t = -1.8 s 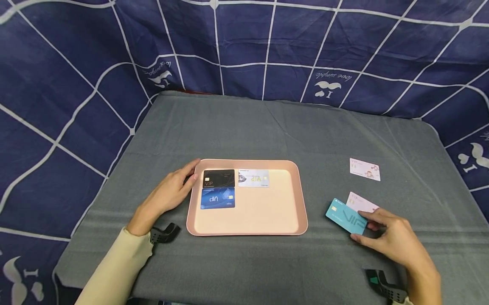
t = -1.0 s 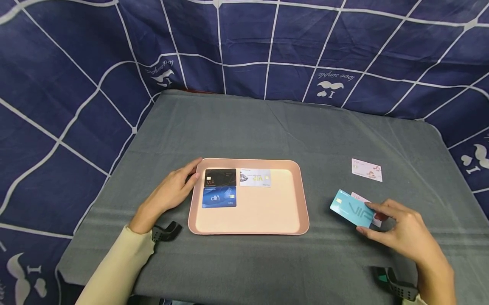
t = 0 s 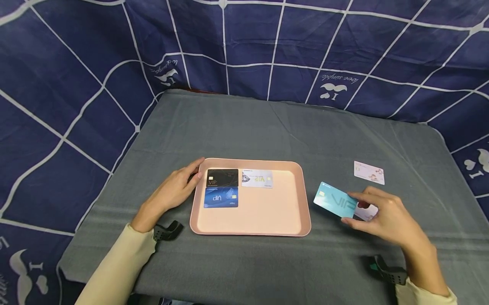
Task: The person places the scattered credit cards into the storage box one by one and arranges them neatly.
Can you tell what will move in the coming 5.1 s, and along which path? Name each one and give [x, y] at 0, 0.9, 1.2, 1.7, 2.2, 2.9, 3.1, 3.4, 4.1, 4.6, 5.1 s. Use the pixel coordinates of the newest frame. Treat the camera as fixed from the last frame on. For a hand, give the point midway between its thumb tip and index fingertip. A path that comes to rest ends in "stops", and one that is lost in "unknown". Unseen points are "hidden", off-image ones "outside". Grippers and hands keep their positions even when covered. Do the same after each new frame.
teal VIP card: [335, 201] [306, 193] [297, 190] [289, 189] [278, 188] [267, 185] [265, 184] [261, 185] [260, 195] stops
right hand: [346, 211] [315, 202] [305, 199] [296, 195] [286, 193] [275, 191] [272, 191] [269, 192] [268, 201] stops

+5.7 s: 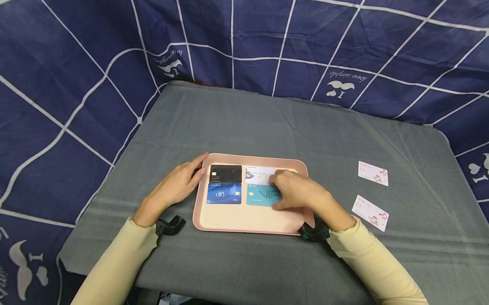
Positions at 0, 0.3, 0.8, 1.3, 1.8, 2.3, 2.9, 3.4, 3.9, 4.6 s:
right hand: [271, 202] [271, 202] [268, 202] [269, 199] [270, 194] [279, 189] [301, 187] [328, 186] [342, 190] [369, 202]

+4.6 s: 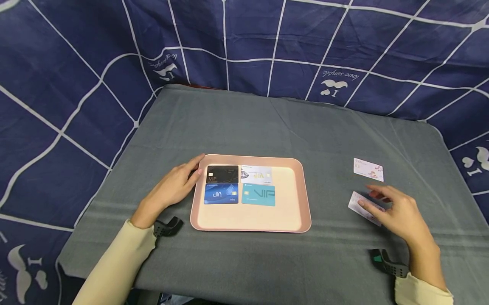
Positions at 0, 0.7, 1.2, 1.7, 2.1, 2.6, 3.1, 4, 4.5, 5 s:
right hand: [364, 197] [375, 217] [377, 218] [377, 218] [376, 220] [376, 218] [375, 219] [374, 218] [373, 214] [370, 212]

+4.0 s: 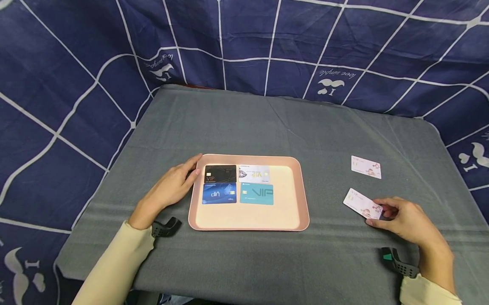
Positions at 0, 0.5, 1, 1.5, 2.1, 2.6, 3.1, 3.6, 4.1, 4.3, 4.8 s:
pale pink floral card: [363, 205] [360, 200] [358, 198] [356, 193] [347, 190] [334, 187] [318, 187] [307, 186] [295, 184] [293, 184] [283, 185]
right hand: [372, 216] [371, 212] [368, 210] [365, 207] [357, 205] [342, 202] [326, 201] [315, 198] [304, 196] [301, 196] [292, 196]

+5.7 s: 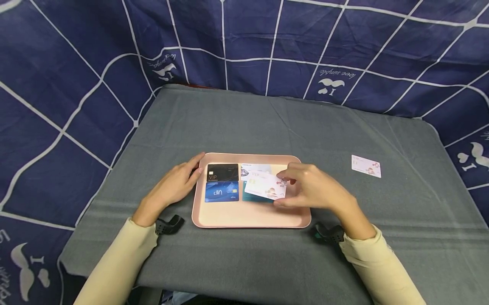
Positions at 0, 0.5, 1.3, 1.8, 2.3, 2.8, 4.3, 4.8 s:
pale pink floral card: [265, 186] [253, 188] [242, 188] [233, 193] [226, 194] [222, 201] [224, 208] [220, 210]
right hand: [274, 194] [263, 196] [250, 194] [241, 197] [234, 200] [231, 208] [230, 212] [227, 216]

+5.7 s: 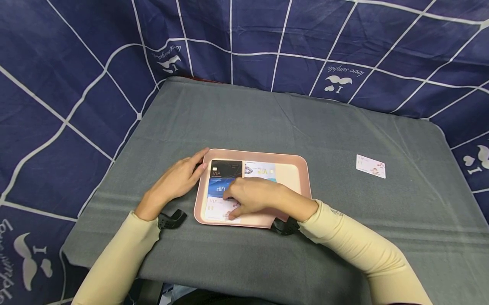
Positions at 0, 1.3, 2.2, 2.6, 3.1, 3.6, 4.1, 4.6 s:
right hand: [223, 215] [228, 199] [261, 181] [280, 172] [306, 168] [326, 161] [346, 151] [364, 153]

